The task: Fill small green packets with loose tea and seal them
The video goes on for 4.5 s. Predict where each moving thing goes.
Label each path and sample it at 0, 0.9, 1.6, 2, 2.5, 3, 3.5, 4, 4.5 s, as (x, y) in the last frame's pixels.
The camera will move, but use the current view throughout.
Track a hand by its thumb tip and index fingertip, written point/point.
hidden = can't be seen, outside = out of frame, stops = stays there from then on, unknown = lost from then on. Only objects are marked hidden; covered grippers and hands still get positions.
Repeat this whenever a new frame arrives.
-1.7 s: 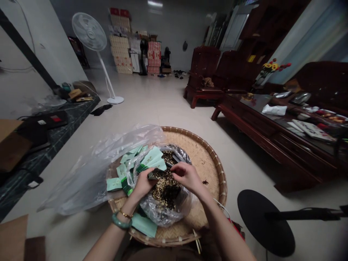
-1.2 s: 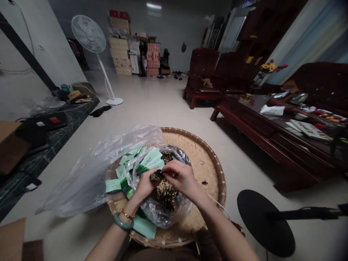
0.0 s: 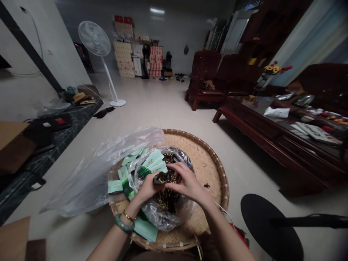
small green tea packet: (159, 179) (165, 183) (162, 175) (160, 173) (167, 171) (164, 181) (164, 170) (169, 179) (173, 175)
black corded handheld heat sealer: (183, 161) (183, 161) (184, 169) (179, 165) (183, 166) stops
left hand: (167, 186)/(167, 180) (171, 176)/(169, 176) (171, 177)/(168, 173) (170, 176)/(166, 170) (172, 188)/(169, 181) (168, 171)/(169, 174) (166, 170)/(166, 165) (164, 172)/(164, 173) (168, 172)/(164, 175)
right hand: (166, 184)/(165, 169) (165, 171)/(167, 170) (182, 162)/(181, 160) (181, 173)/(181, 162) (172, 163)/(174, 166) (169, 169)/(169, 170) (165, 180)/(166, 174) (172, 185)/(172, 178) (184, 183)/(183, 173)

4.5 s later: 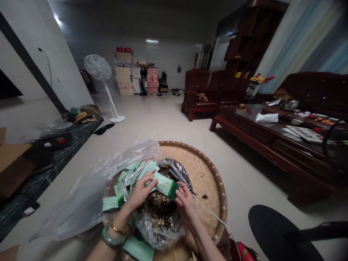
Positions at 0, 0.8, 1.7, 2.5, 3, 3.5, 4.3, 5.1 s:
small green tea packet: (165, 186) (172, 187) (174, 179) (164, 196) (160, 197) (160, 196) (158, 201) (157, 203)
handful of loose tea: hidden hidden (155, 190) (147, 193) (147, 191) (148, 184) (154, 184) (156, 186)
left hand: (159, 183)/(156, 186) (159, 179)/(160, 184) (152, 183)/(153, 181) (148, 182)/(148, 182) (149, 178)/(149, 178) (148, 173)/(149, 173) (148, 170)/(155, 174) (152, 171)/(158, 171)
right hand: (176, 193)/(176, 184) (177, 192)/(175, 179) (180, 179)/(175, 170) (167, 202)/(171, 191) (162, 196)/(154, 189) (160, 201)/(156, 200) (162, 199)/(155, 201) (158, 201)/(155, 202)

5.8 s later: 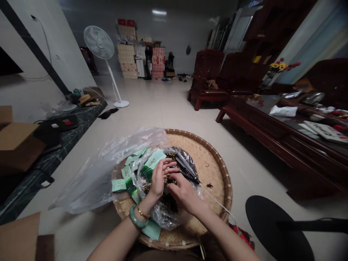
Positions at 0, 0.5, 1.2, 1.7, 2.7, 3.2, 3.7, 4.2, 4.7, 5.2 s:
small green tea packet: (166, 190) (167, 191) (169, 186) (170, 179) (170, 180) (167, 182) (167, 180) stops
left hand: (164, 159)/(171, 160) (162, 158)/(165, 155) (168, 183)/(172, 168) (171, 183)/(174, 178) (167, 183)/(172, 180) (164, 180)/(167, 180) (166, 177)/(168, 173) (165, 180)/(170, 177) (163, 182)/(170, 179) (164, 181)/(169, 180)
right hand: (171, 185)/(165, 185) (168, 189)/(161, 187) (172, 187)/(170, 188) (175, 180)/(172, 175) (174, 179)/(172, 176) (177, 171)/(176, 174) (171, 179)/(170, 179) (175, 181)/(173, 180) (176, 178)/(176, 180) (171, 179)/(170, 179)

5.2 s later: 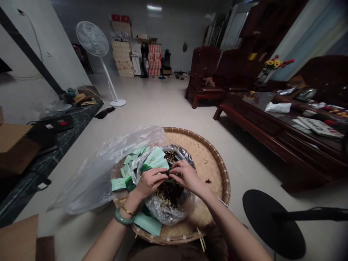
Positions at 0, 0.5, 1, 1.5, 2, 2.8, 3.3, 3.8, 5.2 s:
small green tea packet: (169, 177) (166, 184) (168, 184) (164, 174) (164, 174) (167, 180) (167, 181) (168, 182) (171, 185)
black corded handheld heat sealer: (182, 159) (182, 159) (182, 159) (181, 161) (184, 160) (177, 166) (178, 165) (177, 166) (193, 170)
left hand: (164, 178)/(168, 178) (169, 173)/(167, 173) (178, 184)/(175, 178) (172, 171)/(170, 169) (174, 174)/(169, 170) (168, 170)/(173, 172) (167, 167)/(174, 173) (169, 170)/(174, 175) (174, 169)/(172, 175)
right hand: (171, 176)/(169, 176) (168, 173)/(170, 175) (169, 171)/(171, 172) (179, 169)/(180, 159) (182, 167)/(181, 158) (176, 169)/(174, 165) (177, 170)/(175, 164) (176, 170)/(176, 166) (177, 173)/(179, 159)

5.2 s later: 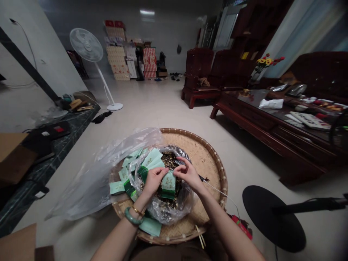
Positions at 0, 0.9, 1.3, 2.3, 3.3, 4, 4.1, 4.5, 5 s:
small green tea packet: (169, 185) (164, 180) (139, 156) hidden hidden hidden hidden hidden hidden
small green tea packet: hidden hidden (157, 171) (159, 171) (163, 186) (165, 185) (165, 185) (167, 175) (165, 171)
left hand: (170, 169)/(169, 175) (166, 171)/(167, 174) (147, 161)/(146, 156) (154, 170)/(151, 170) (165, 175)/(163, 174) (168, 174)/(165, 174) (168, 174)/(165, 174) (166, 175)/(166, 174) (164, 172)/(164, 177)
right hand: (173, 173)/(176, 158) (176, 165)/(180, 156) (178, 166)/(179, 164) (176, 167)/(175, 157) (170, 171)/(168, 164) (174, 170)/(170, 167) (174, 170)/(171, 168) (172, 171)/(172, 172) (169, 170)/(166, 173)

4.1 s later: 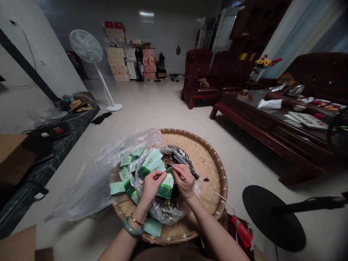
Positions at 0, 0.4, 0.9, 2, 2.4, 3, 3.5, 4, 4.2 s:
small green tea packet: (166, 185) (168, 175) (165, 171) (166, 179) (161, 177) (155, 173) (157, 174) (158, 170) (159, 171)
left hand: (168, 174)/(165, 174) (167, 175)/(166, 174) (165, 172)/(164, 177) (166, 183)/(169, 171) (164, 178)/(164, 171) (161, 177)/(153, 167) (163, 180)/(157, 167) (156, 175)/(159, 165) (154, 173)/(159, 166)
right hand: (174, 170)/(171, 168) (173, 171)/(172, 172) (170, 170)/(166, 173) (166, 175)/(165, 182) (173, 167)/(167, 175) (166, 202)/(162, 180) (169, 193)/(163, 182) (173, 175)/(168, 173) (176, 170)/(171, 173)

